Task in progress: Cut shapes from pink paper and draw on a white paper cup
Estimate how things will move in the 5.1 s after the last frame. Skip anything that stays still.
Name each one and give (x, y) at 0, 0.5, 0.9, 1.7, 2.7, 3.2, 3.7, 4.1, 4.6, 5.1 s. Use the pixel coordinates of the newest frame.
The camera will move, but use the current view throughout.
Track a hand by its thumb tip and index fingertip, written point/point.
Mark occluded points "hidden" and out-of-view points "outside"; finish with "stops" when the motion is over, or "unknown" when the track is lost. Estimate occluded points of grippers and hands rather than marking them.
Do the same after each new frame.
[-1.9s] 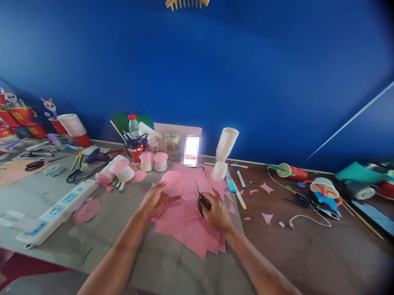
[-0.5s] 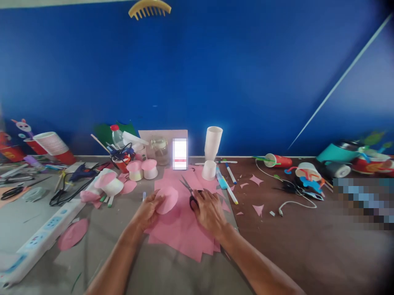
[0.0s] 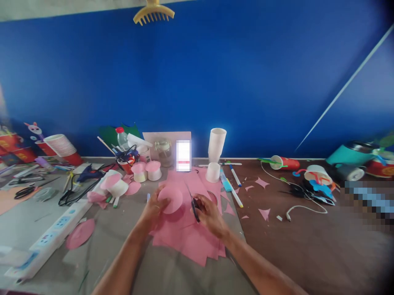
black-handled scissors: (193, 203) (196, 199) (198, 197) (201, 195) (194, 201) (193, 201) (197, 204) (193, 204) stops
pink paper circle: (171, 199) (178, 203) (183, 204) (187, 208) (138, 184) (163, 193) (178, 202) (179, 209) (181, 214) (181, 214)
white marker with yellow ends: (236, 196) (236, 196) (236, 196) (236, 196) (236, 196) (236, 196) (236, 196) (236, 196) (235, 194) (203, 215)
left hand: (173, 197)/(168, 184) (178, 199)/(175, 192) (185, 204)/(181, 200) (183, 203)/(178, 207) (141, 184)/(136, 187) (162, 188)/(160, 191) (178, 200)/(174, 188) (179, 205)/(181, 196) (172, 199)/(171, 190) (179, 205)/(182, 193)
right hand: (192, 208)/(190, 197) (189, 203)/(193, 190) (194, 201)/(199, 189) (197, 200)/(201, 188) (200, 208)/(196, 203) (197, 207)/(193, 206) (202, 201)/(194, 202) (216, 190)/(212, 181) (237, 197)/(235, 191) (211, 209)/(203, 207)

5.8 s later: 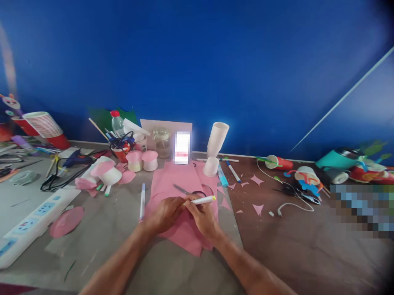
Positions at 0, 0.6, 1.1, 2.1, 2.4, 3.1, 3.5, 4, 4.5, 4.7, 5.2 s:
white marker with yellow ends: (202, 201) (205, 202) (206, 200) (207, 200) (194, 209) (194, 205) (194, 205) (191, 206) stops
left hand: (183, 204)/(183, 210) (188, 210)/(184, 219) (186, 207)/(183, 214) (166, 188)/(170, 192) (170, 204)/(174, 197) (175, 214)/(178, 198) stops
right hand: (184, 200)/(183, 203) (189, 203)/(188, 212) (192, 200)/(190, 206) (196, 198)/(190, 194) (185, 207)/(179, 199) (185, 202)/(182, 205) (185, 202)/(185, 205) (183, 205)/(183, 209) stops

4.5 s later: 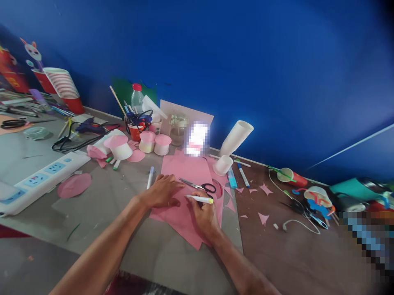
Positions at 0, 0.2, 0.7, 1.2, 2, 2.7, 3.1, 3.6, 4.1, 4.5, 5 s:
white marker with yellow ends: (200, 199) (200, 199) (198, 199) (207, 195) (222, 199) (217, 198) (210, 199) (210, 199) (233, 185) (237, 198) (237, 198)
yellow marker cap: hidden hidden hidden hidden (170, 178) (185, 192) (188, 196) (189, 198) hidden hidden hidden
left hand: (179, 204)/(184, 187) (179, 204)/(184, 187) (179, 204)/(184, 188) (179, 203)/(184, 187) (171, 178)/(178, 171) (191, 194)/(186, 191) (192, 201)/(187, 199) (194, 197)/(196, 191) (176, 183)/(174, 186) (176, 191)/(176, 185) (177, 190)/(177, 185)
right hand: (189, 195)/(189, 199) (189, 195)/(189, 200) (189, 196)/(188, 201) (197, 192)/(196, 195) (213, 190)/(209, 186) (212, 194)/(207, 197) (204, 195)/(201, 199) (202, 196)/(198, 198) (228, 186)/(230, 192) (206, 191)/(203, 186) (209, 192)/(202, 187)

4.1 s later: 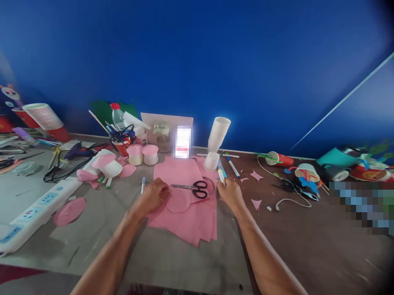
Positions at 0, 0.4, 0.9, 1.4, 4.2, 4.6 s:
black-handled scissors: (192, 188) (192, 188) (193, 187) (195, 185) (181, 204) (179, 207)
pink paper circle: (179, 200) (179, 200) (177, 202) (176, 201) hidden (160, 176)
white marker with yellow ends: (222, 179) (228, 190) stops
left hand: (169, 189)/(169, 192) (172, 196)/(170, 191) stops
right hand: (219, 181)/(221, 186) (199, 190)/(195, 186) (202, 191)/(195, 187) (203, 190)/(201, 179) (183, 214)/(179, 206) (182, 216)/(177, 208)

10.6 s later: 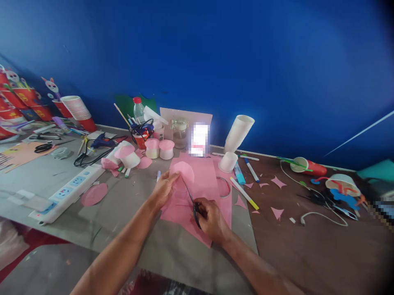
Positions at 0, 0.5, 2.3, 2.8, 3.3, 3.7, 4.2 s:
black-handled scissors: (193, 203) (193, 203) (209, 188) (210, 197) stops
pink paper circle: (182, 175) (183, 175) hidden (203, 181) (207, 178) (202, 179) (208, 179)
right hand: (196, 213)/(191, 204) (197, 213)/(190, 203) (203, 192)/(202, 187) (210, 188)/(208, 177) (217, 183)/(214, 182) (210, 186)/(210, 180) (213, 188)/(215, 173)

